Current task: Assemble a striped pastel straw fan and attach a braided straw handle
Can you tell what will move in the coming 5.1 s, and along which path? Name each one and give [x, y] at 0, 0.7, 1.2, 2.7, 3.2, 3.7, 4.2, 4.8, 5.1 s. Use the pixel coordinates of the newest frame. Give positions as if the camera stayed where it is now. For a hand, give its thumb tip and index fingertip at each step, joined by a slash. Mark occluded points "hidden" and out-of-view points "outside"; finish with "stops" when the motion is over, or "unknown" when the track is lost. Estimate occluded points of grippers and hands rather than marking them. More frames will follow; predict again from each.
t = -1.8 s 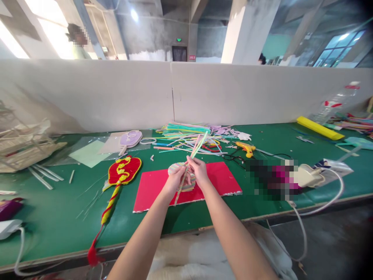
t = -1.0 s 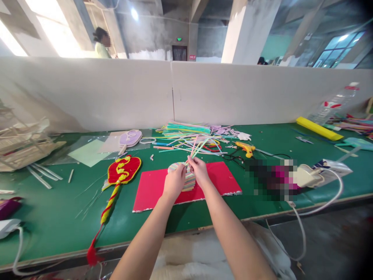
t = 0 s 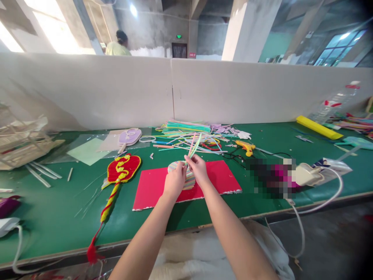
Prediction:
pastel pink and green twisted straw handle: [187, 163] [187, 167] [188, 164] [183, 173] [185, 170] [182, 175] [184, 166] [180, 176] [183, 166]

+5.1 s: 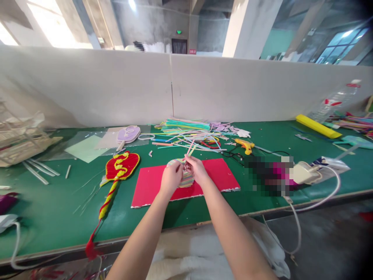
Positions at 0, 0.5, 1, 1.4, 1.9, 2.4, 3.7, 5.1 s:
pastel pink and green twisted straw handle: [182, 164] [184, 163] [183, 178] [186, 164] [182, 173] [185, 163] [185, 164] [175, 181]

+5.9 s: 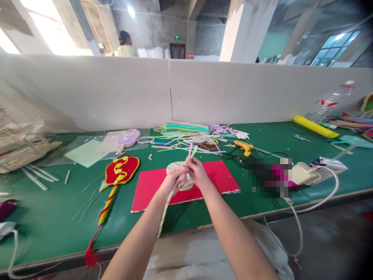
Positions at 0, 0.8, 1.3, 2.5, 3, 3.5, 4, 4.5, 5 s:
pastel pink and green twisted straw handle: [175, 187] [182, 167] [181, 179] [185, 166] [182, 188] [183, 171] [164, 187] [183, 170] [185, 169]

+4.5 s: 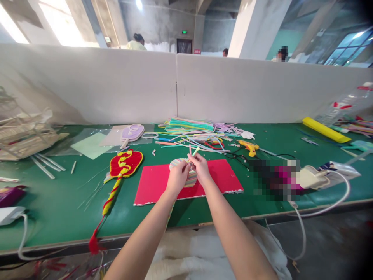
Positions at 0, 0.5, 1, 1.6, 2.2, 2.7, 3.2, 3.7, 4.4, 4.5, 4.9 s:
pastel pink and green twisted straw handle: [186, 166] [188, 166] [188, 165] [183, 186] [182, 193] [187, 192] [189, 192] [179, 196] [179, 197] [178, 198] [172, 198]

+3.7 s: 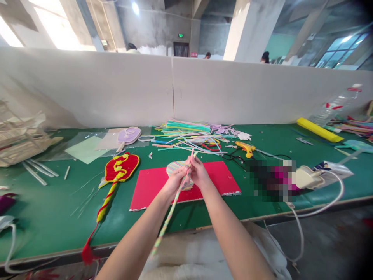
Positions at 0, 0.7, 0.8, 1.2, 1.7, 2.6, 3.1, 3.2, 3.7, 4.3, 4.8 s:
pastel pink and green twisted straw handle: [175, 200] [176, 201] [175, 202] [169, 203] [173, 207] [171, 208] [181, 198] [179, 198] [173, 203] [180, 201] [178, 205]

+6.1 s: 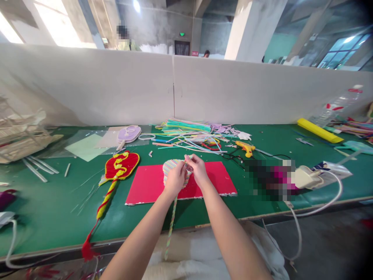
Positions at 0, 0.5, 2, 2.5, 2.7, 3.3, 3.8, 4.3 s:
pastel pink and green twisted straw handle: [174, 206] [171, 202] [171, 204] [184, 163] [183, 162] [174, 206] [176, 208] [174, 210]
right hand: [187, 156]/[191, 163] [188, 156]/[193, 163] [190, 157]/[190, 164] [186, 156]/[189, 162] [185, 158]/[190, 164] [193, 161]/[194, 166] [188, 155]/[189, 163] [185, 157]/[187, 162]

